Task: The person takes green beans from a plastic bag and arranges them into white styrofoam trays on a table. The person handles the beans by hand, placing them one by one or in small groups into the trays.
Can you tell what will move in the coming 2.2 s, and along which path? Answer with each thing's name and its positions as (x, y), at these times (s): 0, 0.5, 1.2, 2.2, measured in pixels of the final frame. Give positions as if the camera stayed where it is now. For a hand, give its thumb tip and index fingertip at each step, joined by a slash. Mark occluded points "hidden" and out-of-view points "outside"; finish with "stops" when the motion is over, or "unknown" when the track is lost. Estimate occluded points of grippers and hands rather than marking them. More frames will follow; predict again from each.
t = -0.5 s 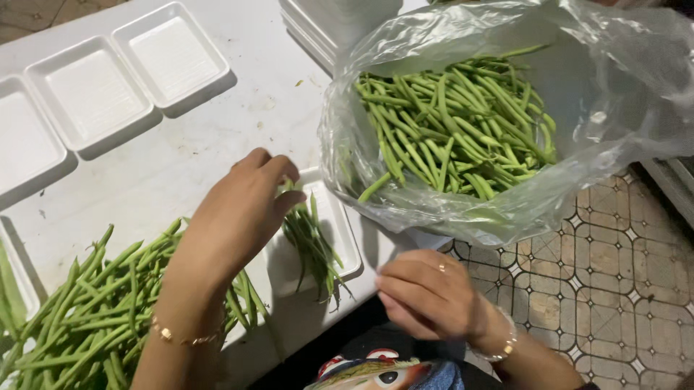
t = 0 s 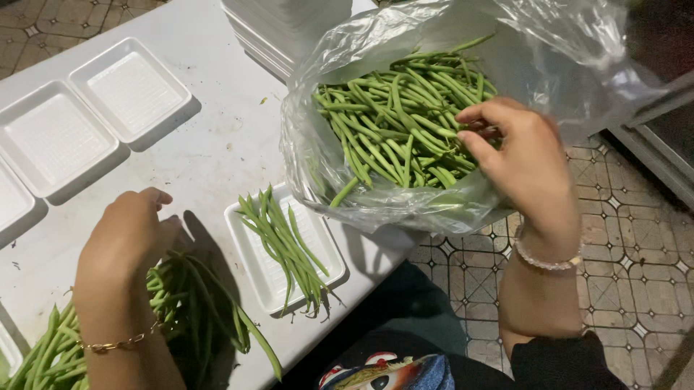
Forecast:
left hand: (171, 224)/(167, 203) (180, 244)/(167, 231) (174, 244)/(169, 231) (176, 238)/(171, 223)
right hand: (461, 136)/(456, 118) (454, 145)/(456, 132) (499, 122)/(499, 115) (462, 139)/(467, 128)

